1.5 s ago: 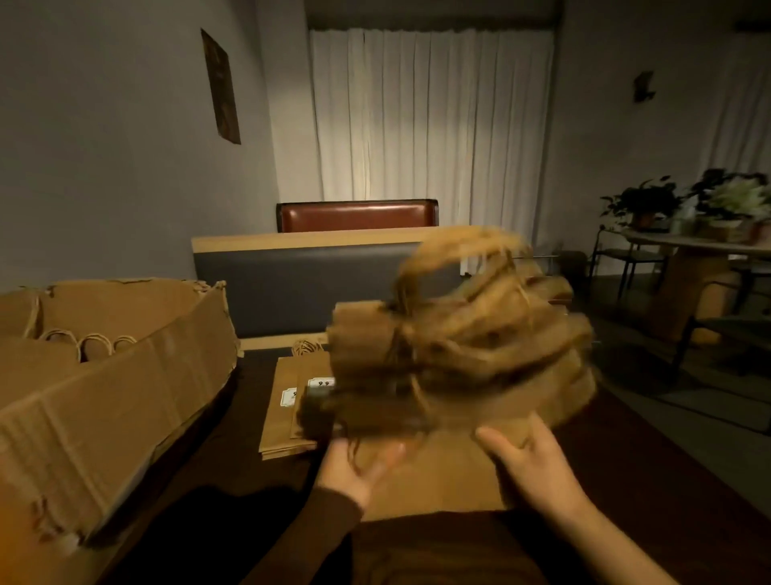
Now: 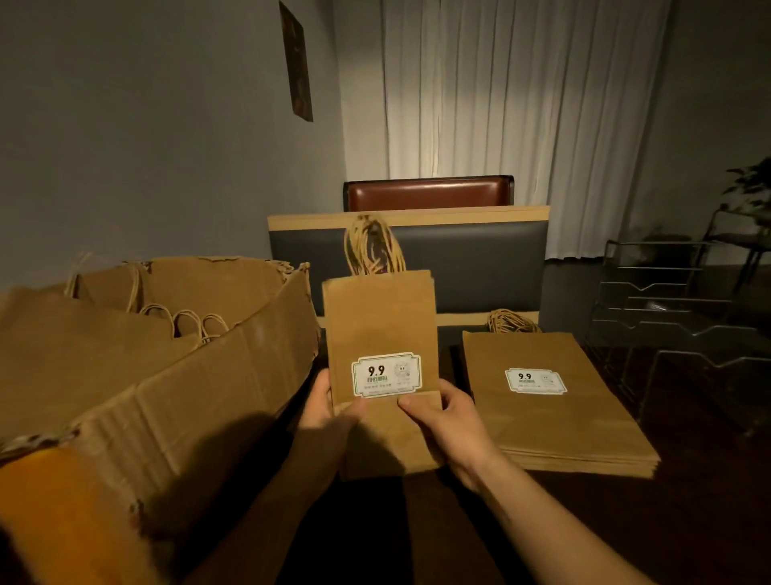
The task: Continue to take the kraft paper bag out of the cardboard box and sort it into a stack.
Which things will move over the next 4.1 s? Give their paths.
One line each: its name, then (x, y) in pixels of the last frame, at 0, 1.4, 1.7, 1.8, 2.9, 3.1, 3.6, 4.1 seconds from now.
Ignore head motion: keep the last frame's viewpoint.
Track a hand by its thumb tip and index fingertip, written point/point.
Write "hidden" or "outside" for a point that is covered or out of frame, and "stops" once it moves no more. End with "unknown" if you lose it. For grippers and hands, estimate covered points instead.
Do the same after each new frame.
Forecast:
wide kraft paper bag with label: hidden (16, 402) (16, 402) (16, 402) (16, 402) (16, 402) (38, 392) (0, 365)
wide kraft paper bag with label: hidden (13, 335) (49, 348) (78, 342) (76, 350) (72, 343) (48, 362) (37, 377)
left hand: (374, 403)/(359, 369) outside (50, 365)/(56, 356) (60, 394)/(71, 387) (45, 388)/(45, 391) (45, 347)/(52, 342) (45, 356)/(55, 338) (60, 345)/(76, 352)
right hand: (398, 409)/(410, 383) (82, 299)/(82, 294) (185, 371)/(200, 362) (195, 384)/(213, 370) (193, 373)/(193, 360) (168, 368)/(129, 350) (125, 374)/(114, 361) (102, 333)/(108, 329)

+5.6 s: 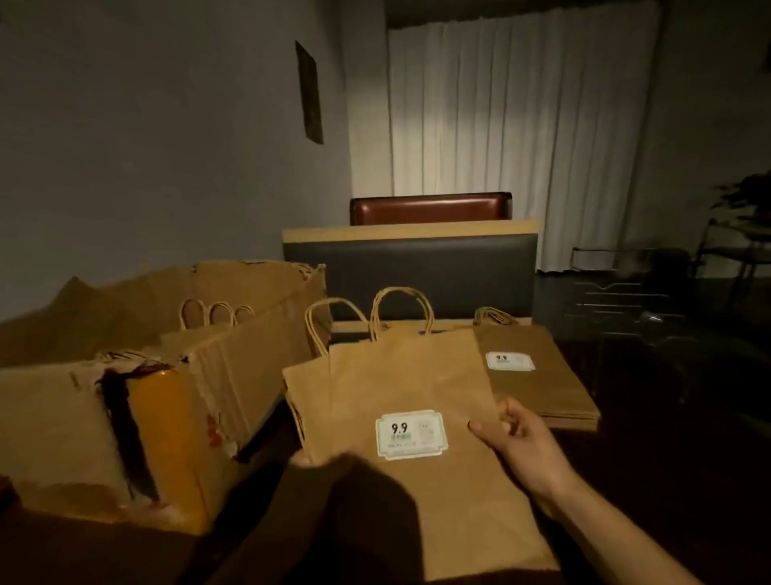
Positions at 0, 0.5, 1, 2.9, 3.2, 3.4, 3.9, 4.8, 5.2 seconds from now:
wide kraft paper bag with label: (416, 440) (433, 481) (517, 367) hidden hidden hidden hidden hidden hidden
wide kraft paper bag with label: (313, 404) (338, 477) (376, 500) hidden hidden (370, 414) (515, 373) hidden hidden
wide kraft paper bag with label: hidden hidden (429, 507) (429, 507) (429, 507) (429, 507) (429, 507) (410, 527) (513, 362)
left hand: (360, 453)/(357, 446) (344, 492)/(330, 448) (360, 506)/(345, 488) unknown
right hand: (473, 431)/(485, 431) (496, 432)/(495, 456) (562, 349)/(560, 344) (383, 411)/(348, 435) unknown

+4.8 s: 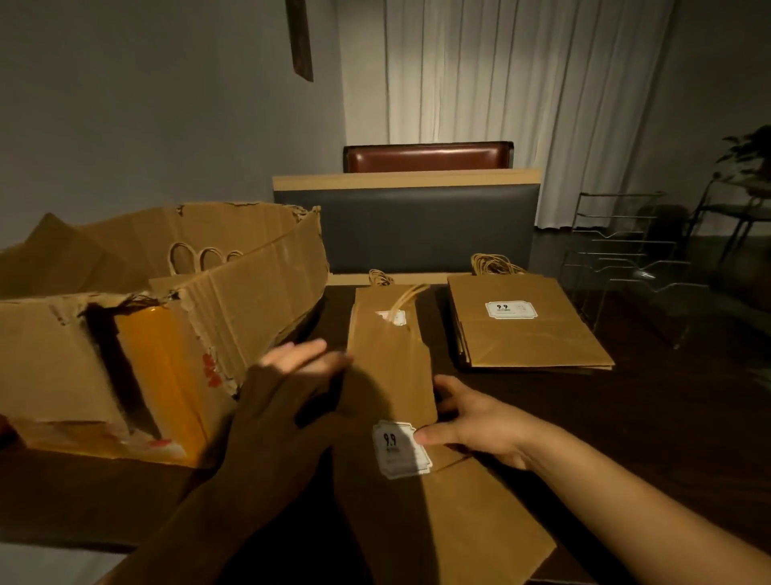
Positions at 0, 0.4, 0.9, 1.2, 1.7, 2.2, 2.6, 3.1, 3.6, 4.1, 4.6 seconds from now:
stack of wide kraft paper bags: (520, 322) (514, 319) (510, 318) (509, 320) (506, 341) (502, 331) (500, 320) (393, 334) stops
wide kraft paper bag with label: (416, 452) (517, 301) hidden hidden hidden hidden hidden hidden hidden hidden hidden
bunch of narrow kraft paper bags: hidden hidden hidden hidden hidden hidden hidden (185, 287) (185, 287) (185, 287) (198, 306)
left hand: (352, 408)/(355, 363) (428, 275)/(430, 275) (473, 305)/(467, 311) (490, 317)/(476, 300) (474, 373)/(434, 333) (477, 364)/(438, 327) (483, 316)/(445, 288) (361, 207)/(358, 179) (79, 258)/(89, 254) (151, 347)/(203, 315) (157, 267)/(176, 269)
right hand: (414, 443)/(422, 390) (566, 275)/(563, 257) (531, 319)/(559, 309) (536, 317)/(558, 316) (539, 369)/(559, 343) (540, 360)/(554, 334) (532, 314)/(549, 322) (388, 218)/(388, 188) (193, 255)/(193, 253) (217, 293)/(212, 284) (199, 281)/(198, 285)

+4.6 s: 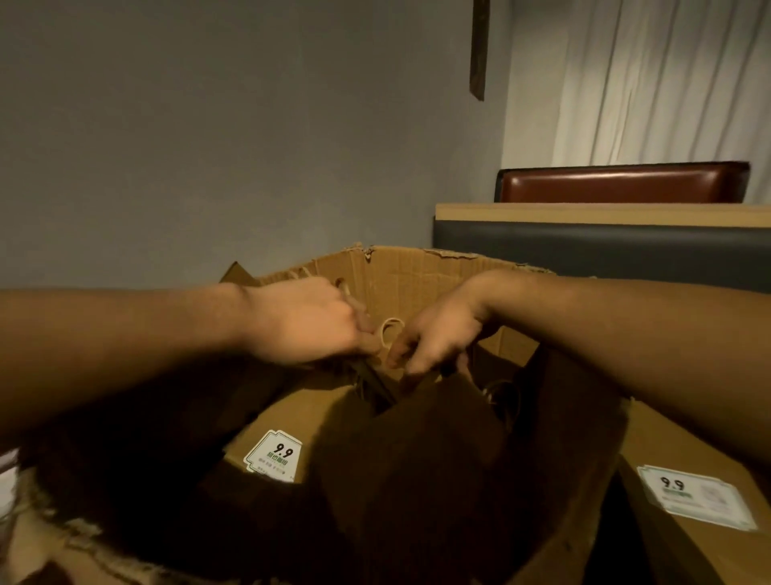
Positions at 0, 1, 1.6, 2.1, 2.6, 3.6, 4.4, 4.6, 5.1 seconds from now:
bunch of narrow kraft paper bags: (410, 446) (412, 365) (442, 332) (423, 295) (349, 392) hidden outside hidden hidden
narrow kraft paper bag with label: (277, 452) (277, 452) (229, 406) (166, 344) (197, 503) hidden hidden hidden hidden
left hand: (350, 354)/(373, 357) (270, 434)/(260, 413) unknown
right hand: (401, 382)/(391, 377) (436, 290)/(426, 277) (465, 265)/(456, 260) (467, 237)/(450, 224) (396, 313)/(385, 290) unknown

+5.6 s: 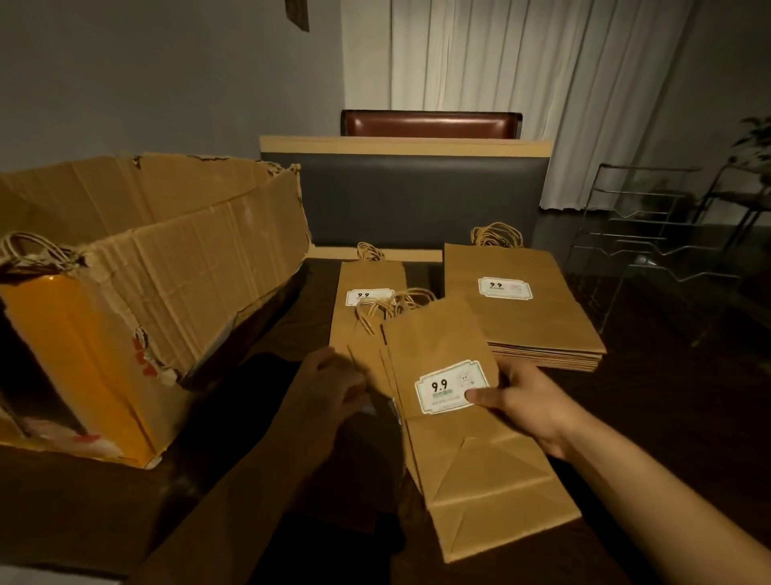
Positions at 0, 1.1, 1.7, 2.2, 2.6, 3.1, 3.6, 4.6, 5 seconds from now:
bunch of narrow kraft paper bags: (460, 410) (536, 338) (467, 381) (491, 395) (426, 401) (408, 396) (392, 355) (365, 288) hidden
left hand: (363, 377)/(357, 349) (362, 412)/(353, 374) (328, 363)/(329, 358) (320, 390)/(319, 391) (408, 414)/(378, 379) (343, 343)/(356, 358) (389, 419)/(368, 364) (355, 313)/(348, 304) (367, 312)/(355, 288)
right hand: (468, 399)/(457, 373) (548, 327)/(546, 294) (487, 356)/(476, 325) (512, 371)/(497, 345) (423, 381)/(409, 353) (427, 374)/(425, 335) (411, 393)/(439, 321) (384, 314)/(383, 310) (385, 329)/(394, 311)

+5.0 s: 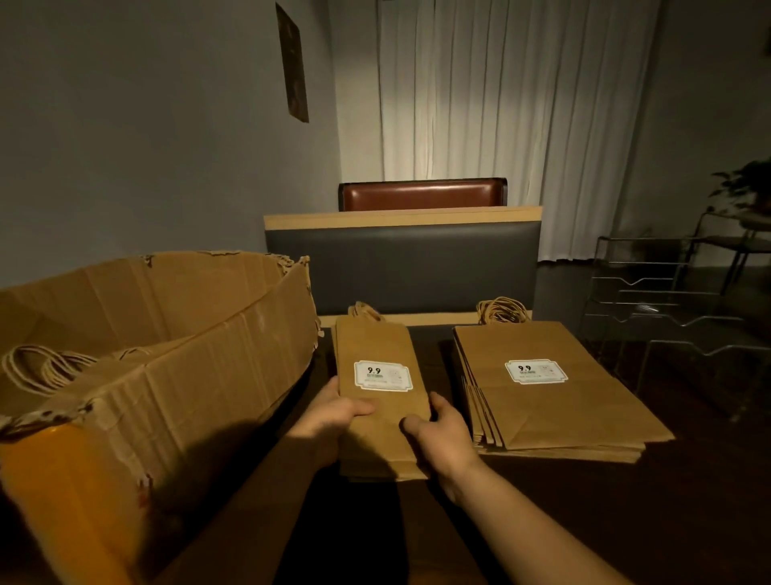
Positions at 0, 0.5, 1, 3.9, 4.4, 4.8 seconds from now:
stack of narrow kraft paper bags: (381, 392) (401, 425) (388, 391) hidden hidden hidden
small bundle of kraft paper bags: hidden hidden hidden (172, 355) (160, 332) (158, 334)
left hand: (383, 409)/(368, 379) (404, 478)/(380, 444) (374, 418)/(351, 386) (130, 330)/(121, 334) (124, 312)/(125, 311) (113, 307)/(125, 291)
right hand: (404, 427)/(412, 404) (401, 476)/(403, 434) (397, 422)/(427, 379) (149, 370)/(183, 362) (157, 325)/(169, 327) (188, 330)/(183, 324)

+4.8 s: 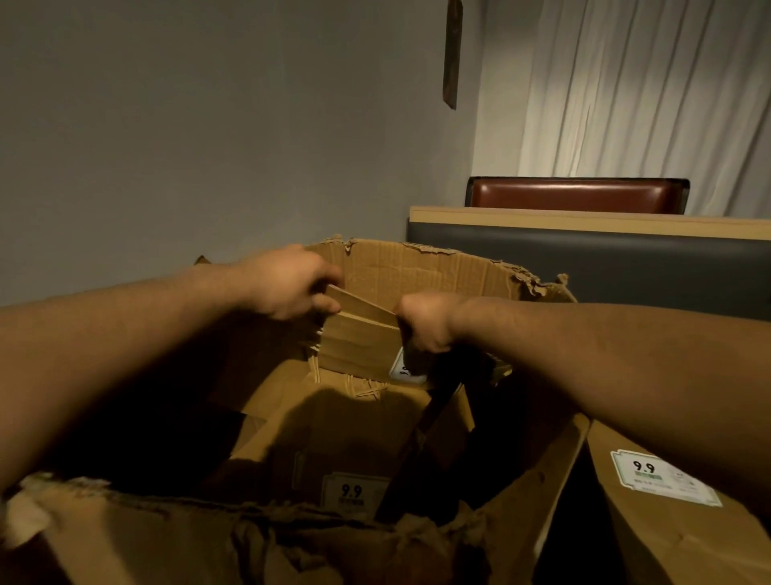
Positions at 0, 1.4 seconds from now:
small bundle of kraft paper bags: (373, 344) (410, 327)
left hand: (337, 306)/(344, 288) (334, 398)/(330, 401)
right hand: (407, 345)/(396, 335) (428, 309)/(410, 278)

